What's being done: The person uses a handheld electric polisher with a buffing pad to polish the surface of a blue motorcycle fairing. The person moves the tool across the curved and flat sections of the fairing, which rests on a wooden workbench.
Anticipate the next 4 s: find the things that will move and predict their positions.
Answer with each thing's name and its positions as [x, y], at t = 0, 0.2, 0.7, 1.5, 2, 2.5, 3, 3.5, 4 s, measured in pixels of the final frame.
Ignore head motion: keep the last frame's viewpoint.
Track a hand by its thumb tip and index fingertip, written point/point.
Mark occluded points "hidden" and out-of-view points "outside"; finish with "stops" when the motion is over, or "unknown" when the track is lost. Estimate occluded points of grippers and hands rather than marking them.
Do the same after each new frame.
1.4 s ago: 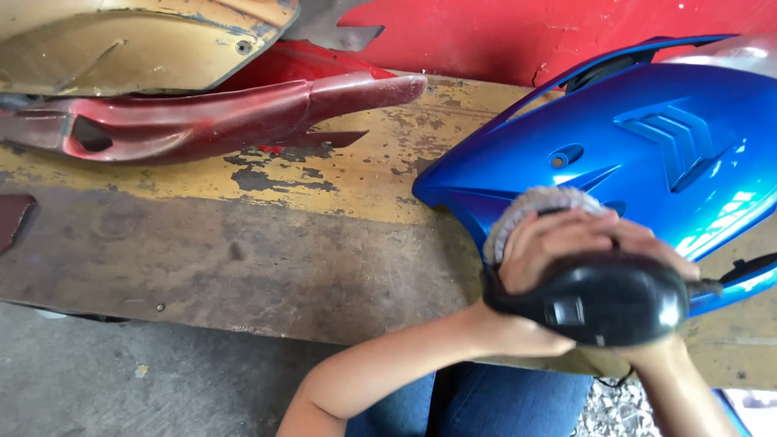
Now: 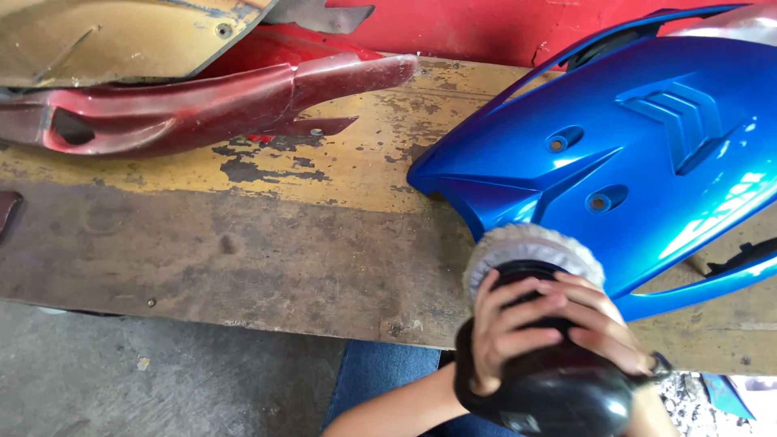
black electric polisher with buffing pad: [550, 334] [578, 349] [580, 357] [536, 360] [557, 361] [600, 355] [627, 354] [654, 343] [637, 316]
left hand: [553, 350]/[554, 330] [602, 381]/[618, 372] [596, 396]/[611, 385] [540, 392]/[533, 372] [562, 394]/[560, 379] [629, 390]/[652, 380] [657, 391]/[690, 374] [688, 396]/[714, 343] [661, 379]/[674, 296]
right hand: [578, 354]/[575, 336] [639, 373]/[606, 333] [643, 385]/[615, 350] [551, 393]/[557, 373] [601, 390]/[578, 355] [678, 390]/[635, 354] [714, 393]/[668, 350] [743, 351]/[693, 311] [688, 287]/[677, 278]

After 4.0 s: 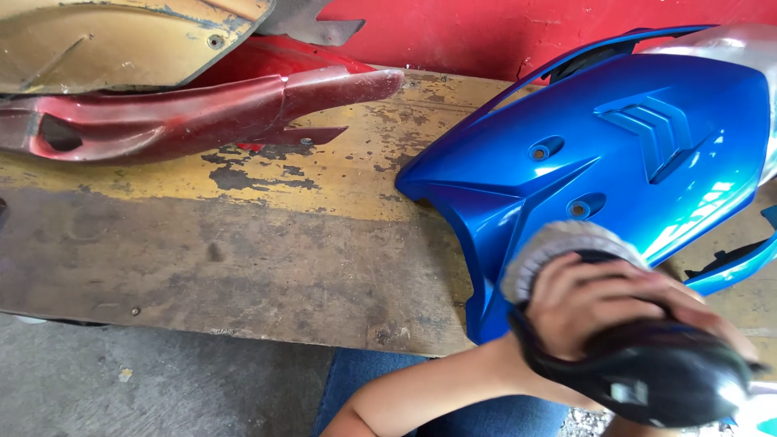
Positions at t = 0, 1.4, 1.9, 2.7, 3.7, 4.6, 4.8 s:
black electric polisher with buffing pad: [613, 325] [683, 371] [686, 394] [638, 390] [598, 381] [549, 362] [529, 352]
left hand: [634, 387]/[642, 306] outside/[770, 382] outside outside outside/[683, 436] [573, 401]/[589, 395] [544, 383]/[553, 373]
right hand: [663, 297]/[653, 288] [769, 376]/[759, 374] [773, 415]/[739, 398] [711, 422]/[662, 371] [685, 432]/[636, 384] [620, 403]/[604, 364] [593, 386]/[565, 353]

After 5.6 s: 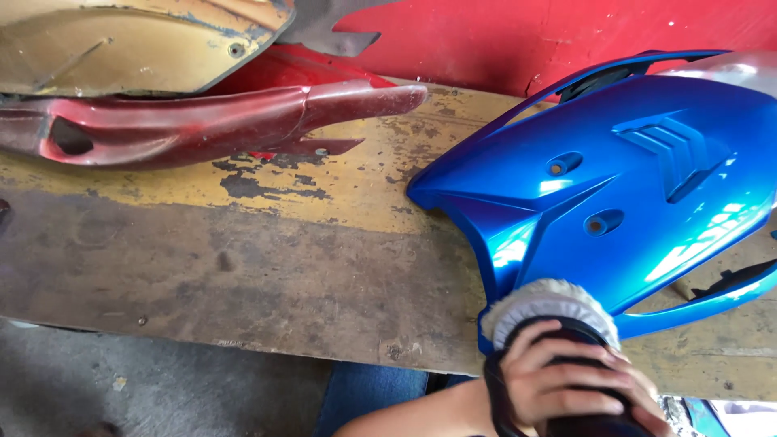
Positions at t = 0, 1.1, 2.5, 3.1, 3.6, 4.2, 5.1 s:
black electric polisher with buffing pad: [566, 364] [643, 329] [635, 214] [683, 244] [698, 252] [732, 293] [717, 301]
left hand: [591, 408]/[613, 398] [644, 393]/[657, 307] [668, 253]/[608, 177] [715, 281]/[691, 202] [741, 302]/[733, 211] outside [746, 370]/outside
right hand: [630, 428]/[605, 398] [659, 314]/[662, 297] [600, 231]/[671, 165] [637, 258]/[715, 208] [655, 256]/[725, 211] [741, 298]/outside [746, 284]/[774, 278]

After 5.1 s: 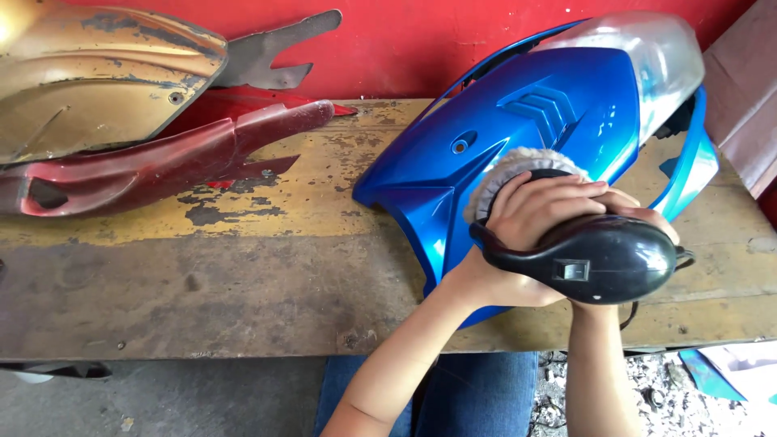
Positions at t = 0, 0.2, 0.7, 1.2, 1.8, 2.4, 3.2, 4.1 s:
black electric polisher with buffing pad: [568, 233] [596, 267] [608, 312] [595, 327] [588, 326] [582, 337] [540, 337] [525, 332]
left hand: [588, 282]/[593, 210] [597, 329]/[631, 249] [632, 359]/[664, 300] [647, 360]/[669, 348] [638, 353]/[659, 350] [615, 349]/[649, 360] [559, 368]/[582, 357] [528, 361]/[551, 352]
right hand: [597, 217]/[616, 208] [673, 257]/[659, 255] [686, 340]/[665, 331] [695, 354]/[662, 336] [677, 363]/[644, 343] [686, 379]/[655, 357] [637, 377]/[610, 357] [605, 363]/[589, 348]

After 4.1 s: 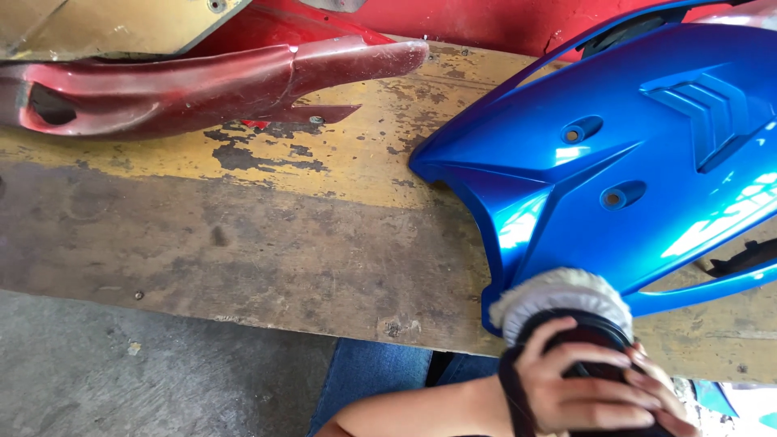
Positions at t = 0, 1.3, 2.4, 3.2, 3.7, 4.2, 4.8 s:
black electric polisher with buffing pad: [580, 358] outside outside outside [741, 185] [725, 165] [701, 135]
left hand: [615, 418]/[650, 417] outside outside outside [773, 249]/[776, 148] [759, 222]/[747, 130] [735, 182]/[705, 83]
right hand: [652, 397]/[636, 377] outside outside [758, 264]/outside [681, 213]/outside [690, 194]/outside [647, 160]/[695, 123]

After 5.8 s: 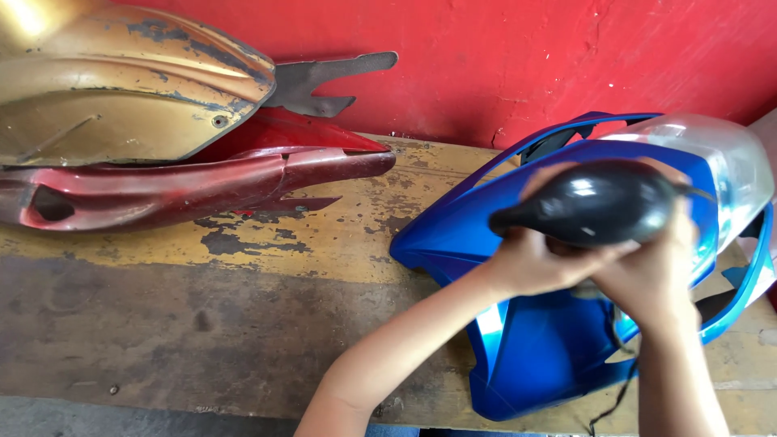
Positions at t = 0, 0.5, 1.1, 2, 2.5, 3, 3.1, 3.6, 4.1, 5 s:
black electric polisher with buffing pad: [589, 216] [607, 206] [657, 205] [697, 218] [728, 218] [744, 207] [769, 214] outside outside outside
left hand: [621, 248]/[577, 172] [639, 231]/[594, 164] [679, 242]/[642, 157] [722, 253]/[704, 179] [751, 261]/[752, 186] [771, 256]/[770, 170] outside outside outside outside
right hand: [573, 224]/[632, 167] [590, 216]/[643, 172] [621, 209]/[696, 161] [653, 224]/[748, 180] [682, 228]/outside [688, 223]/[752, 202] [720, 235]/[774, 209] [737, 232]/outside [757, 217]/outside outside

